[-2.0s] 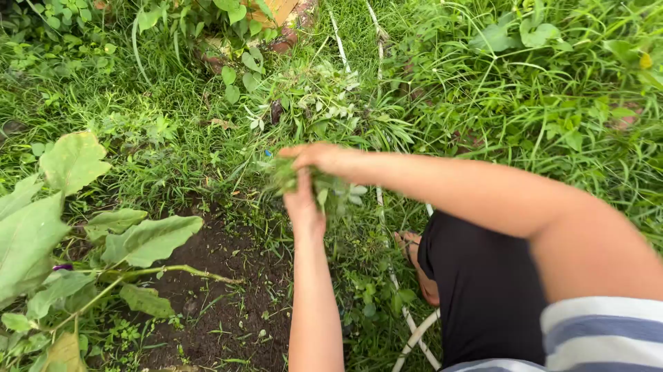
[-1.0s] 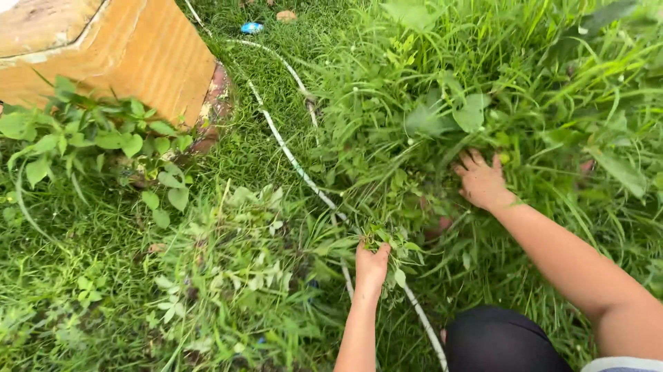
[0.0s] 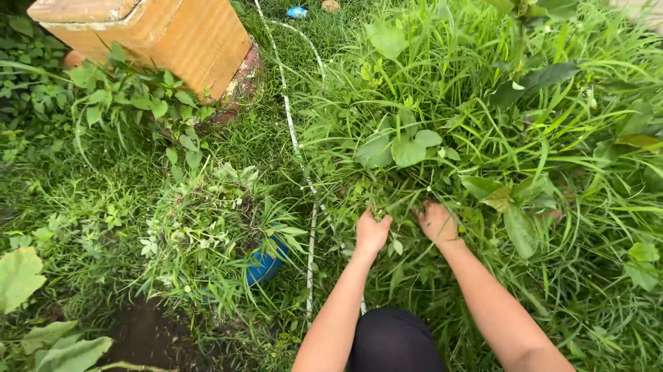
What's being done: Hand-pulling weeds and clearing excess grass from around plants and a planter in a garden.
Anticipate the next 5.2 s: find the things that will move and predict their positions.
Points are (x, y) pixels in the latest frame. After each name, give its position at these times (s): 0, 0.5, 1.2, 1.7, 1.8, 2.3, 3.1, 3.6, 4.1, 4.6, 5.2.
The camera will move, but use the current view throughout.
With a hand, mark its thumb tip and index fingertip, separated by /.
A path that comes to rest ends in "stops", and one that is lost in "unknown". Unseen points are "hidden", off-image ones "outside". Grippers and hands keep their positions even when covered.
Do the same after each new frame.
bunch of grass and weeds with reddish roots: (377, 200) (385, 197) (345, 190) (347, 186) (349, 186) (353, 193) (359, 189) (379, 184) (379, 186) (191, 173) (203, 209)
left hand: (389, 217)/(380, 209) (396, 212)/(387, 204) (357, 203)/(352, 200) (360, 198)/(354, 195) (362, 198)/(357, 196) (366, 206)/(364, 206) (373, 204)/(368, 200) (396, 199)/(384, 193) (395, 209)/(392, 202) (207, 202)/(199, 192) (225, 240)/(194, 222)
right hand: (413, 209)/(424, 208) (431, 228)/(436, 221) (391, 192)/(396, 163) (389, 181)/(389, 159) (390, 179)/(395, 160) (402, 183)/(406, 168) (403, 191)/(410, 172) (407, 197)/(423, 187) (397, 201)/(401, 199) (232, 231)/(216, 185) (205, 232)/(196, 210)

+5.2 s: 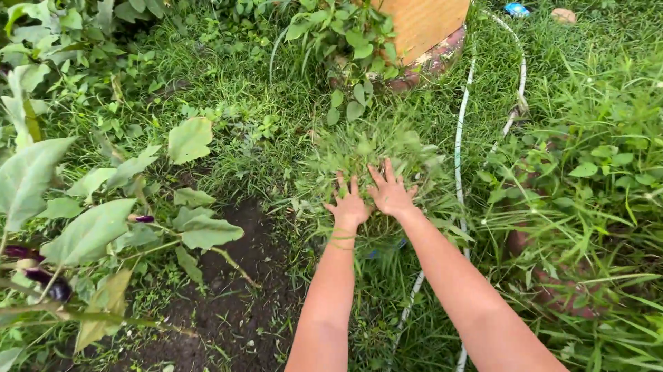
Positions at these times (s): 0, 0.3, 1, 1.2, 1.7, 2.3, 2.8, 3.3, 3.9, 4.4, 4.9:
bunch of broadleaf weeds and grass: hidden hidden hidden hidden hidden hidden (587, 274) (620, 287) (553, 222) (554, 217) (566, 229)
left hand: (370, 204)/(351, 172) (365, 221)/(348, 187) (450, 208)/(431, 195) (631, 263)/(607, 248) (621, 286)/(621, 280) (599, 278)/(591, 278) (598, 281)/(589, 278) (605, 283)/(597, 280) (569, 229)/(541, 216) (568, 237)/(553, 231) (578, 247)/(564, 236)
right hand: (367, 189)/(367, 164) (362, 198)/(362, 171) (511, 255)/(516, 227) (603, 305)/(634, 283) (662, 323)/(658, 323) (621, 291)/(645, 286) (631, 293)/(635, 299) (657, 310)/outside (648, 267)/outside (615, 238)/(626, 230) (640, 289)/(655, 276)

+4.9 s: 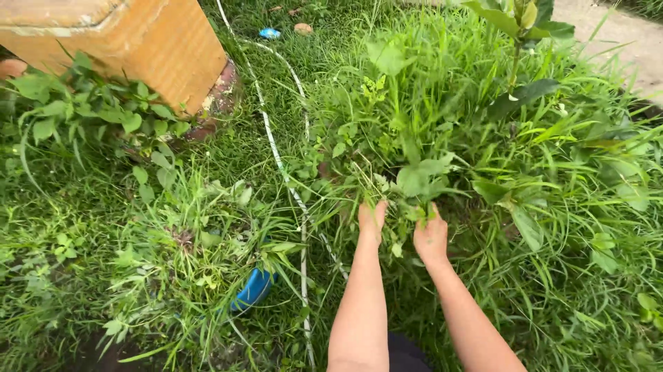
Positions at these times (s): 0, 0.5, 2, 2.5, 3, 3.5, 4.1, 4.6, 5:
bunch of broadleaf weeds and grass: (373, 191) (321, 182) (329, 193) (147, 233) (189, 232) (183, 238) (216, 247) stops
bunch of long grass and weeds: hidden hidden hidden hidden hidden hidden hidden (400, 146) (439, 150)
left hand: (385, 201)/(377, 196) (331, 187)/(318, 180) (343, 223)/(328, 216) (187, 250)/(164, 249) (217, 281)/(201, 248) (215, 285)/(199, 252) (393, 229)/(367, 217) (427, 197)/(415, 190) (394, 202)/(394, 195)
right hand: (423, 212)/(426, 198) (399, 199)/(396, 190) (362, 237)/(355, 221) (226, 269)/(210, 243) (225, 256)/(202, 235) (240, 264)/(227, 244) (396, 180)/(417, 155) (398, 162)/(402, 158) (433, 176)/(430, 180)

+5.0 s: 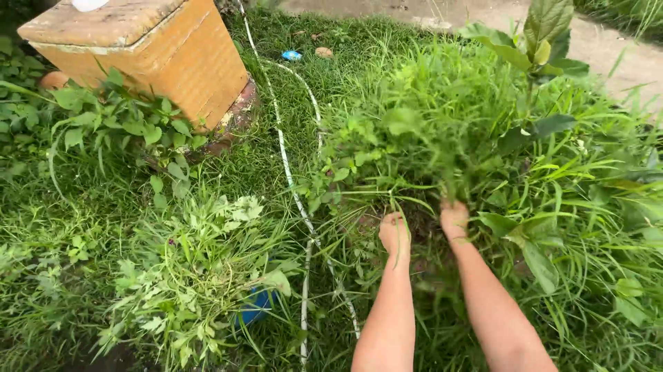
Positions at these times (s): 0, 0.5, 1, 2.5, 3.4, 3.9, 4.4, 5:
bunch of long grass and weeds: (448, 170) (333, 188) (327, 187) (350, 169) (340, 179) (356, 182) (355, 176) (370, 186)
left hand: (398, 220)/(399, 214) (352, 201)/(359, 203) (344, 205)/(348, 212) (362, 202)/(354, 189) (363, 202)/(352, 196) (377, 204)/(368, 199) (375, 203)/(365, 196) (372, 204)/(361, 201)
right hand: (440, 197)/(438, 200) (386, 222)/(387, 206) (376, 197)/(379, 177) (366, 212)/(370, 197) (387, 178)/(383, 174) (399, 184)/(398, 180) (394, 201)/(398, 205) (409, 199)/(413, 199)

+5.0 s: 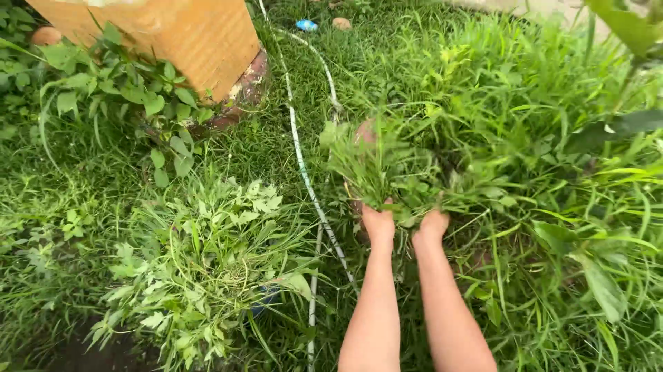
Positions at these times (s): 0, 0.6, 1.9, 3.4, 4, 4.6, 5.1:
bunch of long grass and weeds: (388, 176) (163, 165) (215, 239) (249, 242) stops
bunch of thin grass blades: hidden hidden hidden hidden (500, 171) (486, 204) (404, 179)
left hand: (391, 197)/(377, 191) (223, 221)/(192, 201) (225, 294)/(206, 256) (524, 241)/(520, 224) (474, 221)/(480, 214) (464, 223)/(464, 204) (424, 188)/(432, 197)
right hand: (432, 194)/(434, 194) (224, 254)/(221, 219) (471, 317)/(463, 298) (623, 256)/(632, 251) (485, 197)/(504, 192) (483, 229)/(487, 220) (493, 273)/(503, 219)

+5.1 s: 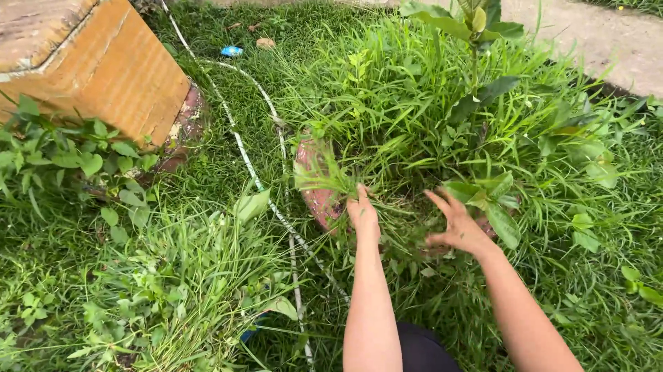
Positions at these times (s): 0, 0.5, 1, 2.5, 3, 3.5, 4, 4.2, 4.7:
bunch of thin grass blades: (340, 181) (341, 184) (400, 183) (333, 192) (383, 193) (391, 199) (392, 201) (354, 195) (264, 156)
left hand: (358, 184)/(366, 189) (355, 186)/(363, 192) (410, 208)/(406, 215) (345, 203)/(344, 207) (395, 212)/(377, 208) (398, 216)/(380, 214) (397, 213)/(395, 220) (355, 206)/(346, 199) (275, 158)/(268, 161)
right hand: (425, 238)/(421, 193) (436, 224)/(455, 192) (443, 219)/(446, 223) (391, 206)/(395, 194) (412, 202)/(411, 196) (413, 201)/(408, 201) (427, 205)/(417, 208) (385, 192)/(376, 192) (282, 159)/(280, 150)

